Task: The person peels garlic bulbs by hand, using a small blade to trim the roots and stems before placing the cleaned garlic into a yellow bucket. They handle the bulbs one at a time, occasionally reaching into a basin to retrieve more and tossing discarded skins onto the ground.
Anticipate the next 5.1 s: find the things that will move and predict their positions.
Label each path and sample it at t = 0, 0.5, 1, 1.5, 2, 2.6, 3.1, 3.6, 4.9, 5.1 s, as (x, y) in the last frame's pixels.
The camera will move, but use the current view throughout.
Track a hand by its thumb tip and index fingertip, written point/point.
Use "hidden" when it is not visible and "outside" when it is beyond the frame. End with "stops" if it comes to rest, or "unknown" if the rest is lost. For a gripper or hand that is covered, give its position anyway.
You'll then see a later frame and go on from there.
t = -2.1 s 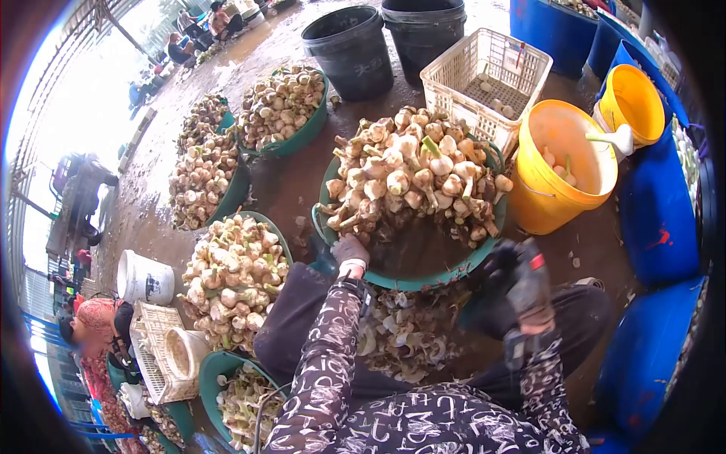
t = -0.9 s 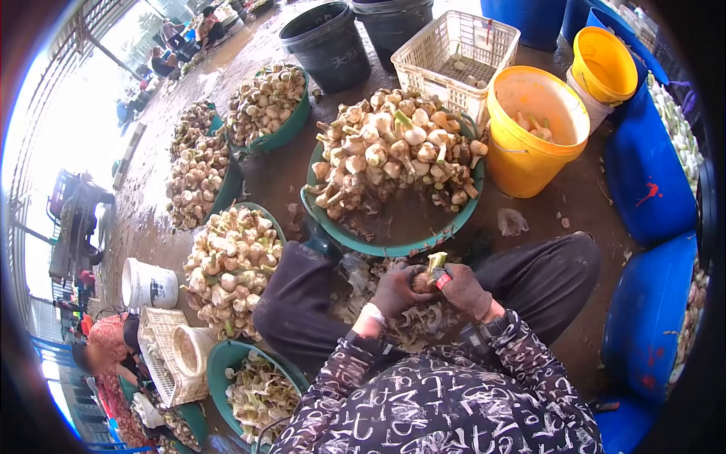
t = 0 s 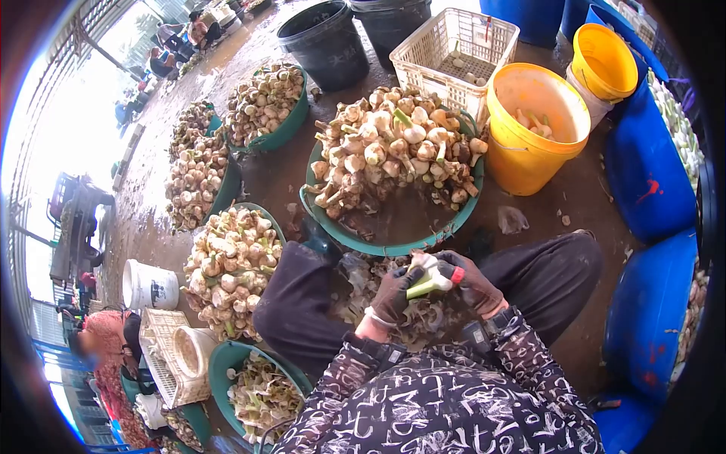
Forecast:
garlic bulb with green stem: (438, 277) (433, 267) (454, 251) (540, 91) hidden hidden hidden hidden hidden hidden
garlic bulb with stem: hidden hidden hidden hidden (419, 255) (424, 263) (425, 274) (423, 264) (452, 238) (428, 247)
left hand: (421, 272)/(426, 266) (407, 269)/(411, 266) (386, 309)/(392, 292) (374, 233)/(371, 221) (430, 265)/(420, 250) (409, 260)/(427, 254) (423, 276)/(419, 259) (413, 275)/(413, 263) (377, 279)/(375, 268) (409, 269)/(398, 251)
right hand: (437, 266)/(430, 265) (449, 255)/(438, 256) (472, 238)/(458, 238) (480, 214)/(460, 224) (428, 249)/(433, 255) (442, 252)/(426, 254) (429, 259)/(433, 263) (431, 273)/(426, 251) (467, 244)/(461, 240) (447, 247)/(448, 245)

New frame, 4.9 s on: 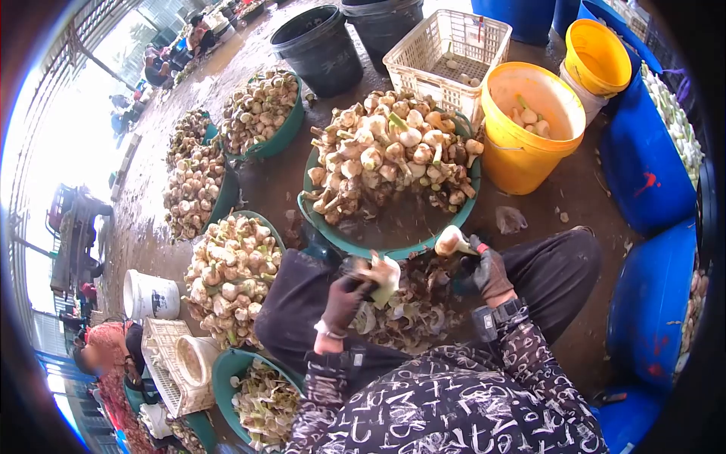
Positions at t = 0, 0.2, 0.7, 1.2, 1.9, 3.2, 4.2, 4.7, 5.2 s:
garlic bulb with stem: (450, 241) (427, 250) (428, 266) (446, 259) (431, 262) (548, 113) hidden hidden hidden
left hand: (378, 283)/(375, 273) (409, 272)/(397, 255) (415, 278)/(413, 259) (407, 323)/(402, 314) (419, 269)/(414, 258) (362, 207)/(356, 211) (424, 280)/(417, 262) (429, 282)/(423, 263) (401, 266)/(417, 263)
right hand: (465, 245)/(459, 242) (446, 249)/(447, 247) (443, 261)/(439, 255) (469, 236)/(462, 245) (452, 253)/(449, 258) (441, 247)/(439, 254) (433, 261)/(430, 265) (439, 255)/(422, 266) (428, 285)/(423, 259)

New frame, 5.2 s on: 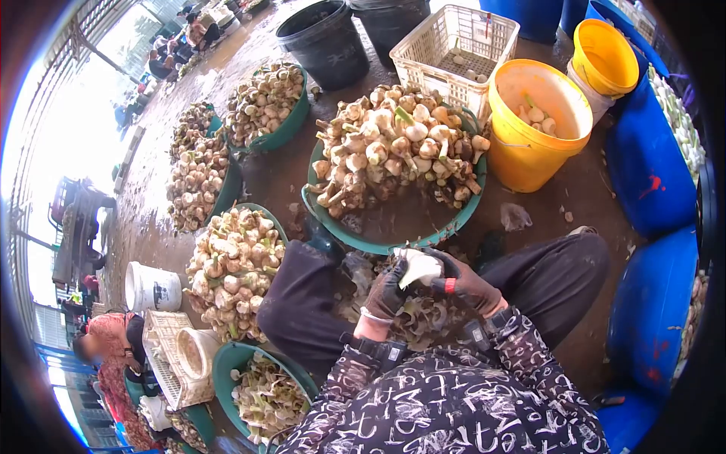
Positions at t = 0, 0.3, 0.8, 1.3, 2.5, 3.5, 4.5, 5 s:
garlic bulb with stem: (423, 267) (420, 277) (451, 260) (489, 167) hidden hidden hidden hidden
large garlic bulb with stem: hidden hidden hidden hidden (420, 265) (432, 268) (440, 266) (450, 253)
left hand: (406, 262)/(421, 259) (405, 266)/(410, 262) (338, 295)/(349, 288) (370, 213)/(347, 204) (424, 275)/(419, 259) (432, 275)/(426, 257) (395, 282)/(402, 276) (406, 267)/(403, 261)
right hand: (432, 281)/(427, 255) (427, 284)/(421, 269) (466, 249)/(449, 250) (522, 187)/(489, 184) (442, 254)/(431, 263) (450, 253)/(432, 259) (462, 244)/(450, 252) (466, 240)/(446, 240)

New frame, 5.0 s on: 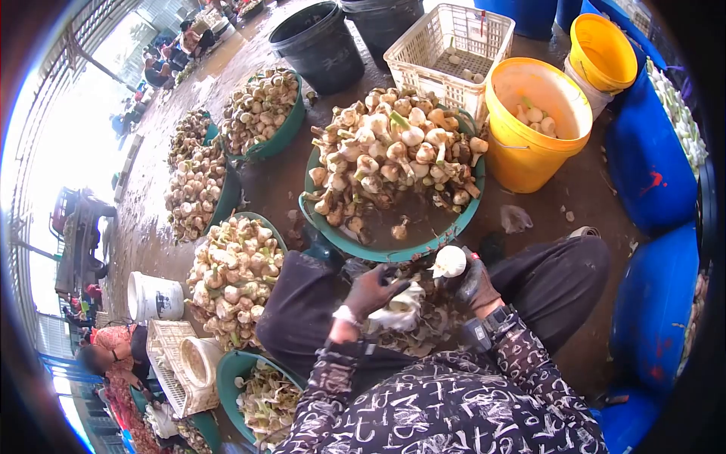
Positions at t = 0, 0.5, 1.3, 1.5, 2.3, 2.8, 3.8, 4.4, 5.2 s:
small trimming blade: hidden hidden (434, 245) hidden hidden hidden hidden (439, 264) hidden
small garlic bulb: (399, 232) (399, 232) (429, 259) (432, 264) (430, 282) (440, 274) hidden hidden hidden
garlic bulb with stem: hidden hidden hidden hidden hidden hidden (385, 240) (428, 278) (432, 277)
left hand: (404, 277)/(401, 269) (415, 272)/(415, 271) (439, 269)/(431, 244) (444, 279)/(436, 255) (421, 292)/(423, 271) (420, 301)/(423, 294) (387, 226)/(386, 225) (436, 289)/(429, 269) (420, 274)/(423, 265)
right hand: (465, 247)/(445, 247) (474, 240)/(458, 243) (439, 245)/(441, 250) (444, 255)/(439, 256) (435, 291)/(428, 272) (453, 254)/(445, 258) (454, 188)/(445, 198) (440, 265)/(438, 272) (439, 278)/(433, 267)

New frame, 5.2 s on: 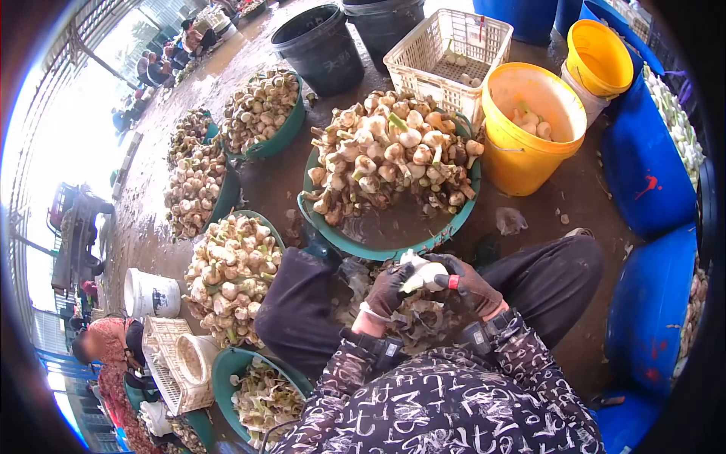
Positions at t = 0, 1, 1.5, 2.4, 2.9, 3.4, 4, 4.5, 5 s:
small trimming blade: hidden hidden (443, 239) hidden hidden hidden hidden hidden (423, 240)
garlic bulb with stem: (428, 275) (439, 254) hidden hidden hidden hidden hidden hidden hidden
garlic bulb with stem: hidden hidden (333, 209) (429, 265) (428, 285) (414, 279) (447, 265) (459, 46) hidden
left hand: (415, 271)/(418, 263) (381, 263)/(365, 251) (345, 212)/(332, 211) (438, 278)/(428, 261) (424, 282)/(425, 274) (407, 276)/(413, 269) (396, 299)/(399, 297) (343, 219)/(334, 209) (428, 264)/(420, 239)
right hand: (434, 275)/(428, 264) (465, 237)/(447, 240) (446, 236)/(433, 250) (442, 258)/(430, 269) (434, 273)/(431, 280) (434, 287)/(424, 266) (459, 252)/(452, 259) (491, 153)/(452, 160) (425, 245)/(428, 247)

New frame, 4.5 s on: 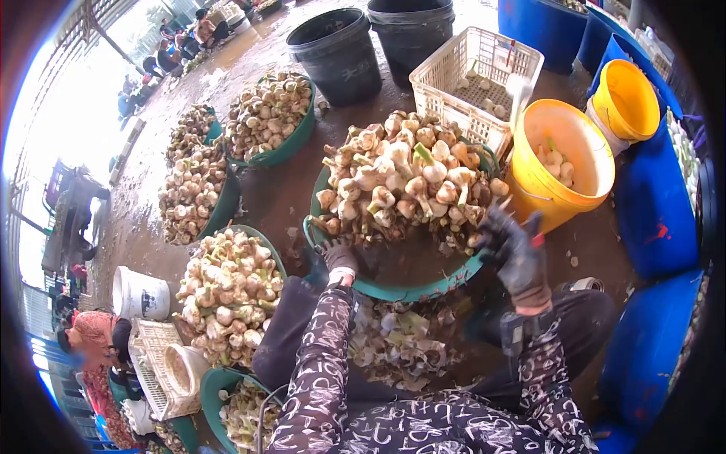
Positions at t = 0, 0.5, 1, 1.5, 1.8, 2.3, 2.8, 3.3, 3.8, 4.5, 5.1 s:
small trimming blade: hidden (442, 291) hidden hidden hidden hidden hidden hidden hidden hidden (443, 308)
garlic bulb with stem: hidden (440, 304) (452, 319) (444, 341) (437, 337) (436, 343) (441, 319) (448, 314) (442, 319) hidden hidden
left hand: (351, 250)/(342, 237) (445, 316)/(439, 289) (459, 341)/(457, 314) (447, 346)/(446, 331) (427, 332)/(440, 327) (411, 330)/(428, 324) (428, 324)/(423, 311) (400, 341)/(402, 343) (432, 313)/(433, 312) (393, 227)/(382, 231) (441, 340)/(434, 311)
right hand: (534, 217)/(491, 217) (444, 298)/(446, 298) (473, 314)/(456, 318) (453, 324)/(438, 334) (452, 347)/(447, 326) (446, 338)/(440, 333) (456, 323)/(442, 321) (461, 307)/(455, 317) (461, 303)/(449, 314) (470, 261)/(459, 270) (442, 314)/(443, 313)

